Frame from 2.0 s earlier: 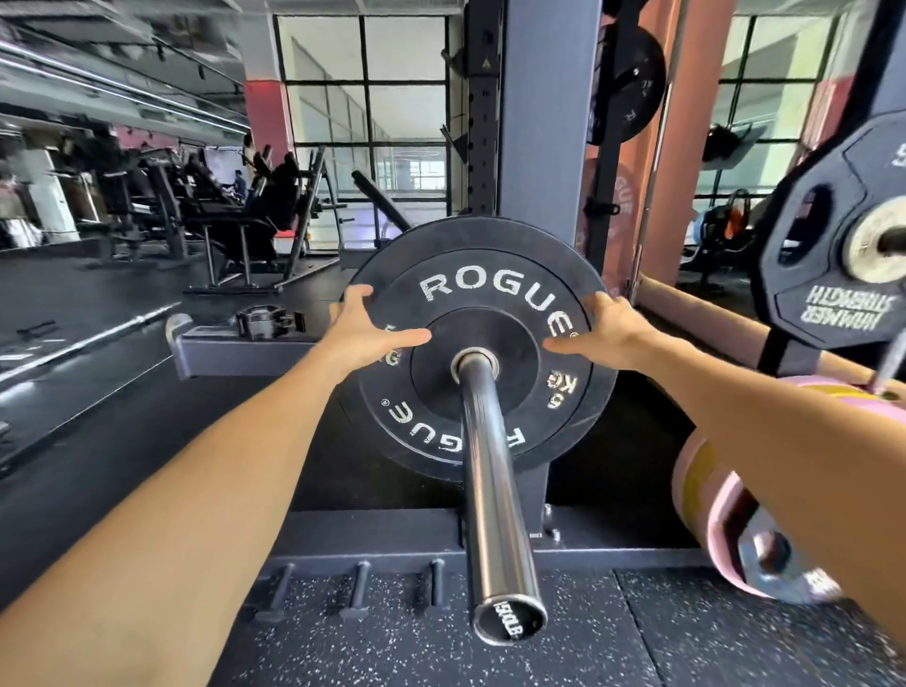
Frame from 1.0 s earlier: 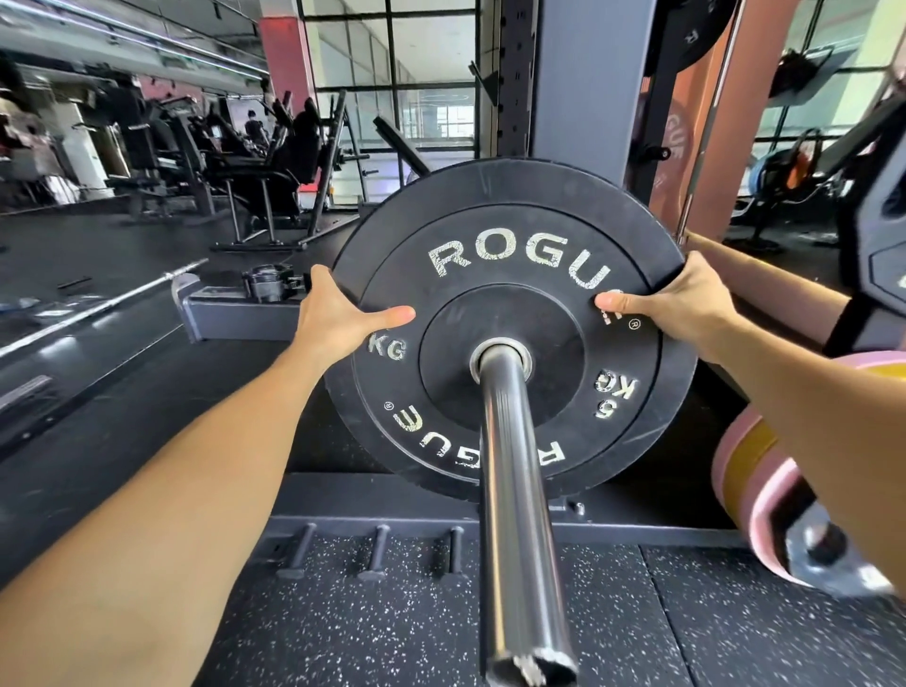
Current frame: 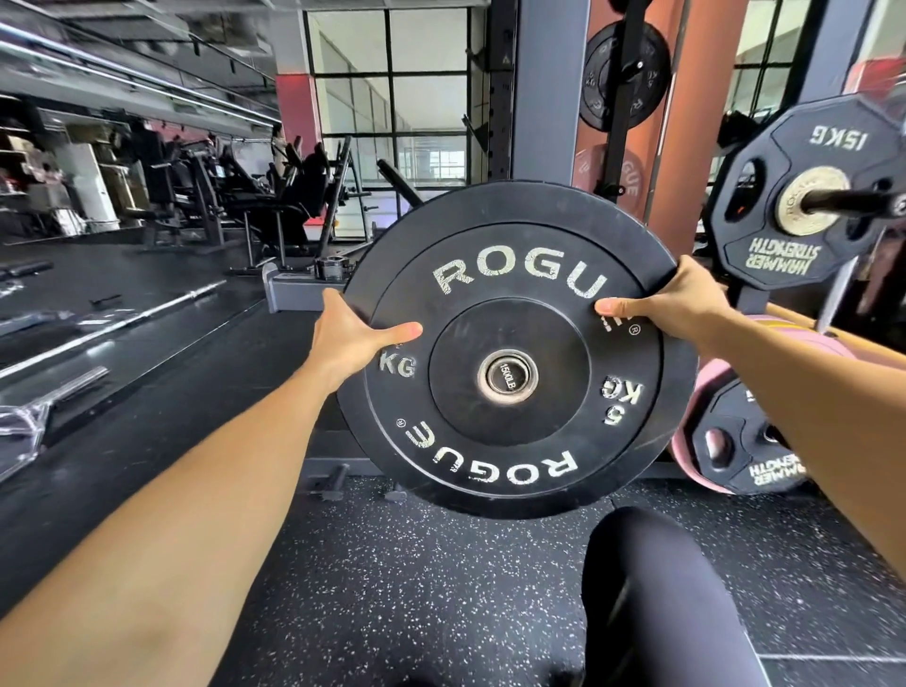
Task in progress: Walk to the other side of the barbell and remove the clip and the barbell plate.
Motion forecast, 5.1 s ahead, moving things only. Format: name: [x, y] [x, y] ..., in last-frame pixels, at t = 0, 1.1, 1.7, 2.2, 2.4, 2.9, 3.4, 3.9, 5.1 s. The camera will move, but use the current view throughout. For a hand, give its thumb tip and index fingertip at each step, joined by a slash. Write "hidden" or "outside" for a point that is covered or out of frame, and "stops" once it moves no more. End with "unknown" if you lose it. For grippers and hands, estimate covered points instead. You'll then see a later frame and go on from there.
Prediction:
black Rogue 5 kg bumper plate: [507, 373] [531, 139] outside outside outside outside outside outside outside
left hand: [423, 325]/[360, 307] [447, 49]/[402, 43] outside outside outside outside outside outside outside
right hand: [594, 306]/[626, 275] [643, 22]/[668, 25] outside outside outside outside outside outside outside

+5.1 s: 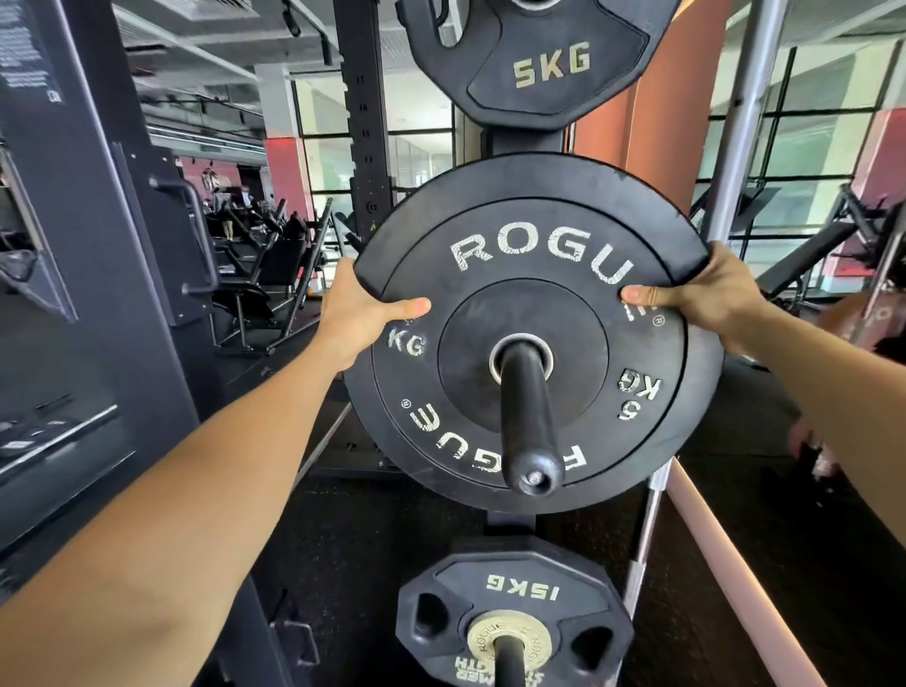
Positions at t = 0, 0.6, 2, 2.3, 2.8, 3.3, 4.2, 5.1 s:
small black Hammer Strength 2.5 kg plate: outside outside outside outside outside [158, 675] outside outside
left hand: [429, 307]/[378, 274] [262, 306]/[252, 274] outside outside [48, 667]/[70, 635] outside/[116, 664] outside outside
right hand: [619, 297]/[657, 259] [509, 258]/[558, 222] outside/[2, 362] [9, 520]/[87, 484] [134, 667]/[185, 631] outside/[192, 669] outside outside

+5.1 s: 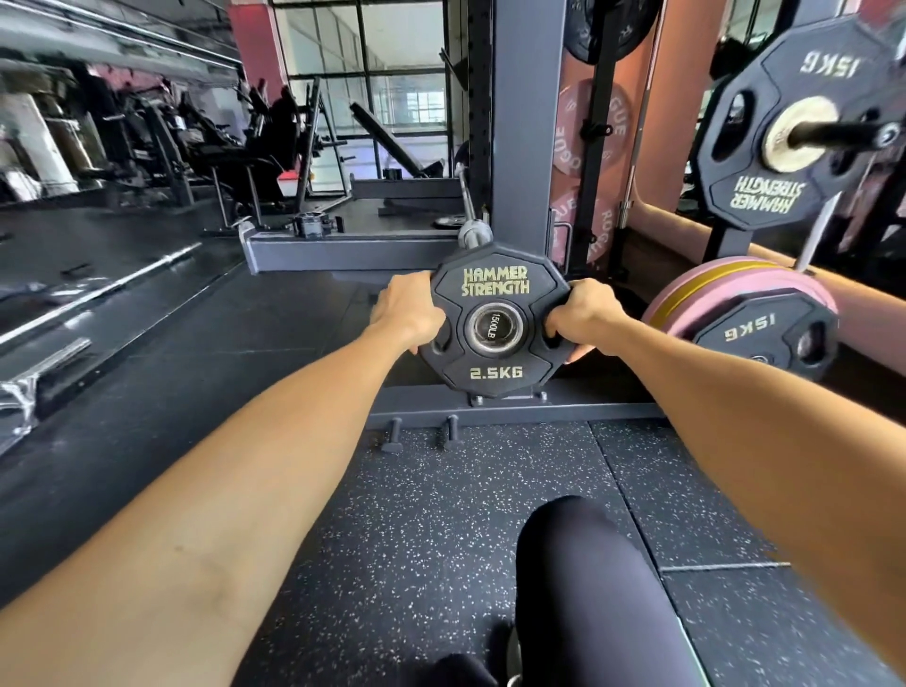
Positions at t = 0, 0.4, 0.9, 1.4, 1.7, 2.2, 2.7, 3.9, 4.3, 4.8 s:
small black Hammer Strength 2.5 kg plate: [495, 324] [500, 195] outside outside outside outside outside outside outside outside
left hand: [418, 307]/[429, 300] [424, 177]/[425, 178] outside outside outside outside outside outside outside outside
right hand: [551, 324]/[548, 313] [559, 199]/[563, 196] outside outside outside outside outside outside outside outside

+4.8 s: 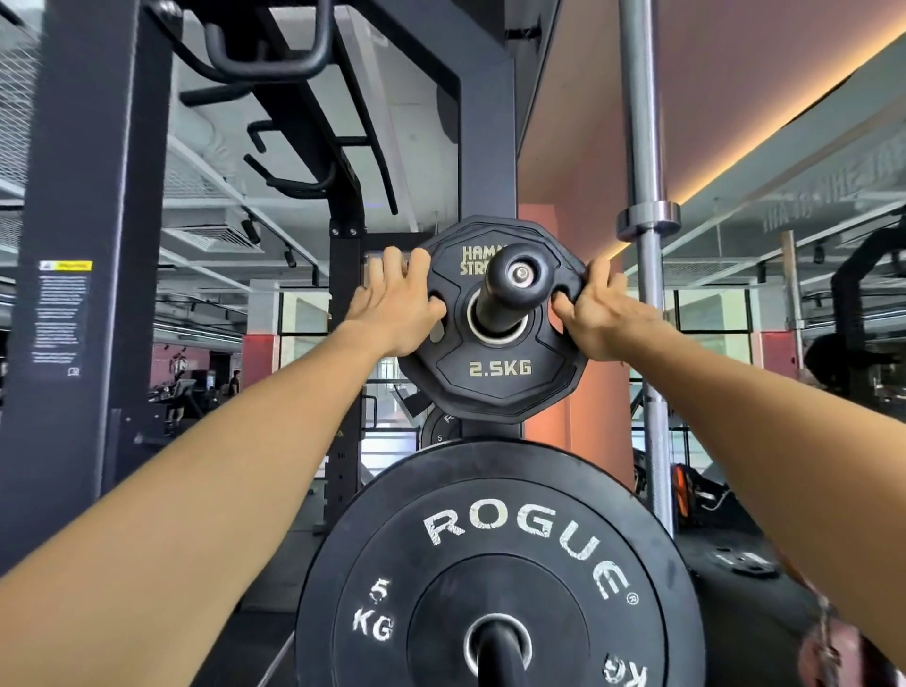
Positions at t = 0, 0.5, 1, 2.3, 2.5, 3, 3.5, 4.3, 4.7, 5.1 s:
black Rogue 5 kg bumper plate: [497, 637] [497, 637] [497, 638] outside outside outside hidden hidden hidden hidden
left hand: [431, 299]/[420, 276] [411, 477]/[366, 427] [413, 590]/[349, 528] outside/[292, 612] outside/[263, 647] outside/[18, 681] unknown
right hand: [573, 302]/[559, 292] [557, 473]/[616, 431] [569, 580]/[647, 518] outside/[720, 602] outside/[752, 624] outside/[647, 674] unknown

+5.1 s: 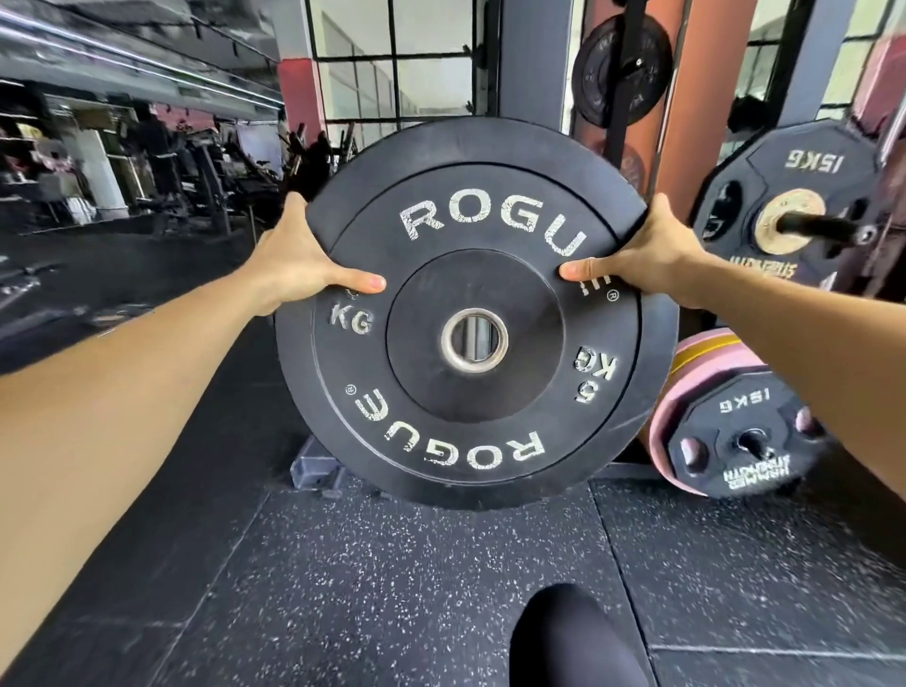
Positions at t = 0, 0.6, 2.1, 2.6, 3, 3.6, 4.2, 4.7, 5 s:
black Rogue 5 kg bumper plate: [474, 337] [478, 398] [476, 344] [476, 316] [477, 307] [476, 306] [474, 295] stops
left hand: [391, 278]/[328, 227] [402, 356]/[348, 304] [420, 315]/[384, 276] [429, 291]/[399, 257] [432, 284]/[405, 254] [431, 275]/[397, 243] [439, 186]/[418, 162] outside outside
right hand: [559, 263]/[624, 220] [553, 348]/[612, 304] [526, 306]/[569, 279] [519, 284]/[555, 261] [518, 277]/[550, 254] [520, 276]/[560, 240] [529, 179]/[546, 163] outside outside

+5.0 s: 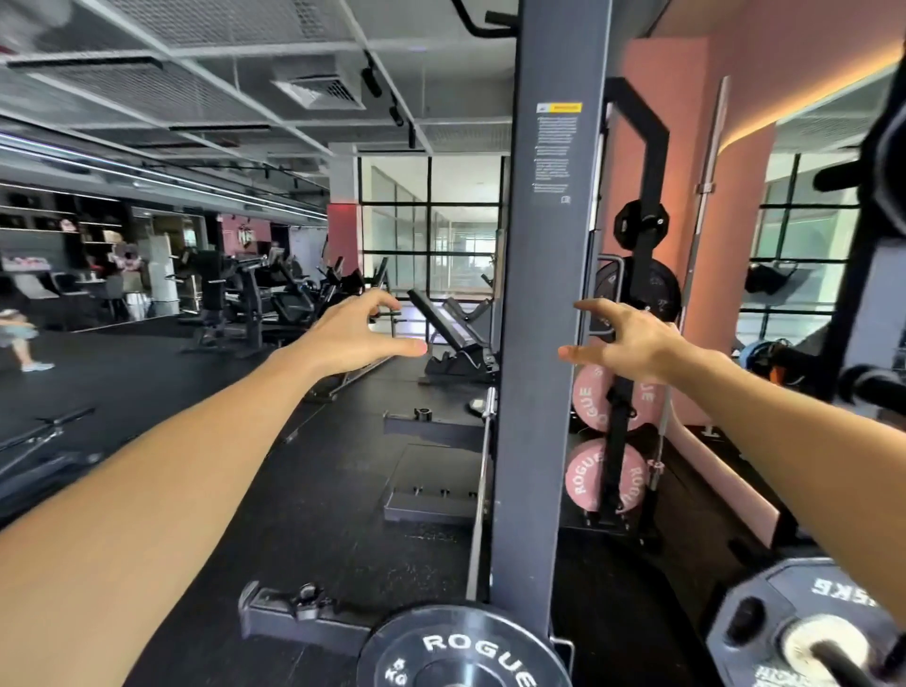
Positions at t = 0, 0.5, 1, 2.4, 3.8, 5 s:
small black Hammer Strength 2.5 kg plate: [892, 167] [892, 167] [892, 167] outside outside [520, 326]
left hand: [425, 346]/[406, 309] [641, 329]/[590, 286] outside/[892, 287] outside outside [438, 311]/[434, 276]
right hand: [555, 346]/[571, 300] [818, 326]/[808, 278] outside outside outside [612, 328]/[633, 313]

